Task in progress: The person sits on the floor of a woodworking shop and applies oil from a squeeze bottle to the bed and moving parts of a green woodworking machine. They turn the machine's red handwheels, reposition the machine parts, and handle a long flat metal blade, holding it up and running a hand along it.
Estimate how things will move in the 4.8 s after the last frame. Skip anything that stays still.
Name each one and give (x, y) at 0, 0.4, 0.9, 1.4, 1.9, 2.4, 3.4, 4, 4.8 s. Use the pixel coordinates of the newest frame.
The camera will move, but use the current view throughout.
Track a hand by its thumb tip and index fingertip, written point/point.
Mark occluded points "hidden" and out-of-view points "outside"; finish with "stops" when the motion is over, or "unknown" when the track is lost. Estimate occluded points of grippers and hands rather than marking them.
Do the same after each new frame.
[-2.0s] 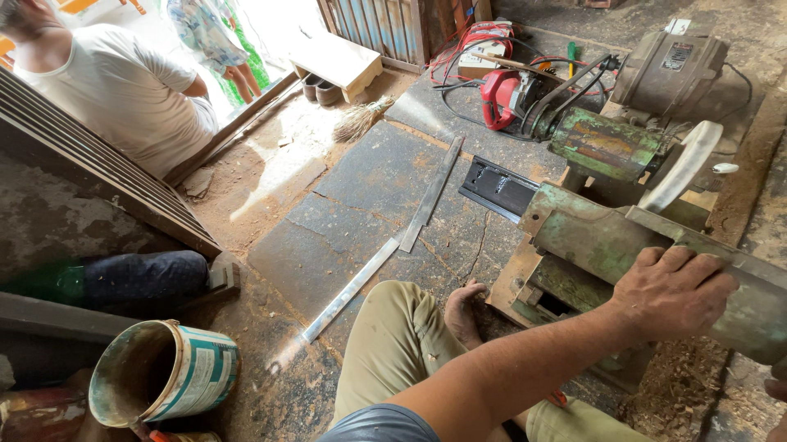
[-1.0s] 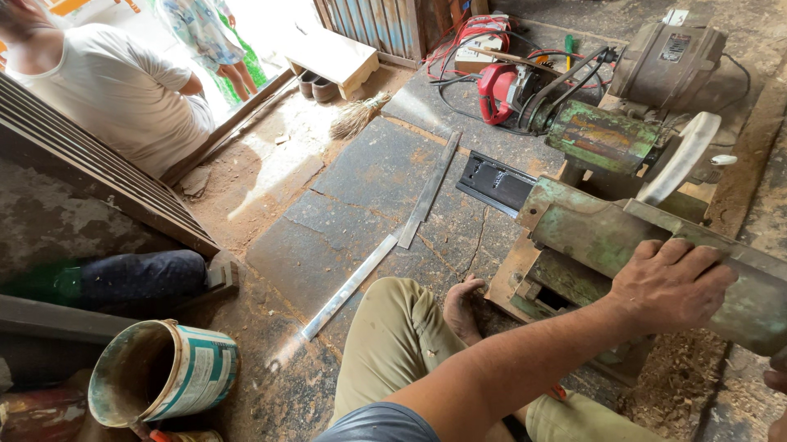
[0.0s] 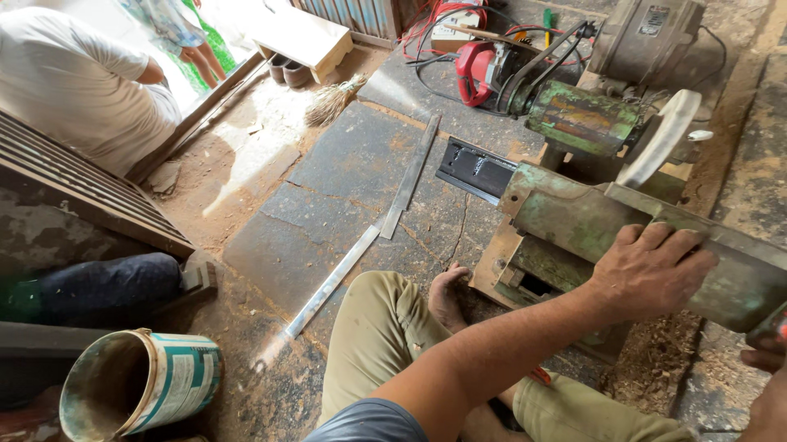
green metal machine bed: (646, 242) (661, 244) (737, 290) (602, 224) (618, 224) (604, 232) (607, 216) (613, 228) (603, 237)
red handwheel: (782, 331) outside outside (697, 282) (685, 263) (661, 268) (661, 251) (662, 257) (661, 269)
left hand: (692, 279)/(701, 261) (681, 298)/(720, 276) (709, 328)/(725, 320) (591, 241)/(608, 225) (588, 212)/(580, 202) (581, 215)/(561, 203) (537, 253)/(573, 231) (596, 223)/(583, 201) (547, 245)/(535, 213)
right hand: outside/(779, 312) outside outside (695, 279)/(735, 269) (649, 274)/(726, 267) (611, 280)/(693, 249) (624, 270)/(654, 217) (627, 277)/(690, 240) (632, 310)/(701, 262)

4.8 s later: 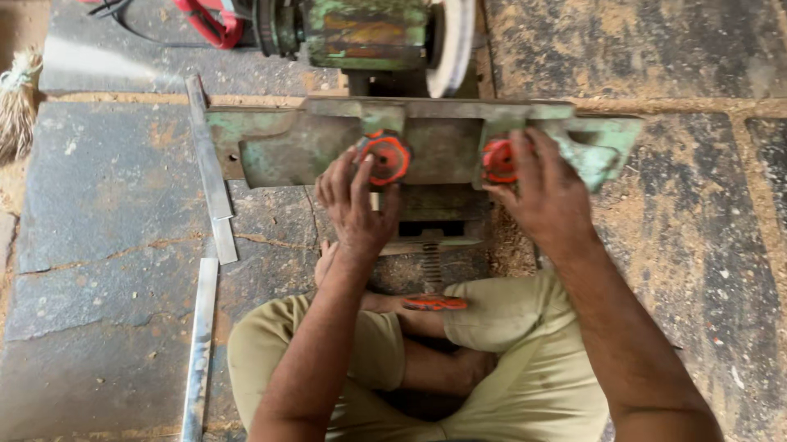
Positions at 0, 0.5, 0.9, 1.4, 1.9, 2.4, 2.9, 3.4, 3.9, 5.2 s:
green metal machine bed: (437, 145) (437, 145) (437, 141) (435, 134) (430, 120) (433, 121) (436, 128) (437, 129) (434, 135) (434, 135)
long flat shiny metal blade: (199, 349) (199, 349) (199, 349) (199, 349) (199, 349) (199, 349) (199, 313) (203, 302) (180, 295) (452, 256)
left hand: (395, 179)/(369, 154) (369, 181)/(383, 159) (382, 191)/(373, 151) (382, 182)/(360, 148) (301, 186)/(283, 174) (191, 220)/(187, 207) (221, 345)/(192, 339) (205, 346)/(200, 348) (150, 360)/(156, 351) (339, 324)/(325, 314)
right hand: (485, 196)/(517, 132) (504, 198)/(552, 149) (503, 213)/(525, 187) (502, 192)/(530, 167) (496, 181)/(519, 153) (490, 184)/(516, 159) (492, 200)/(509, 170) (498, 199)/(511, 167) (437, 256)/(432, 249) (440, 253)/(431, 255)

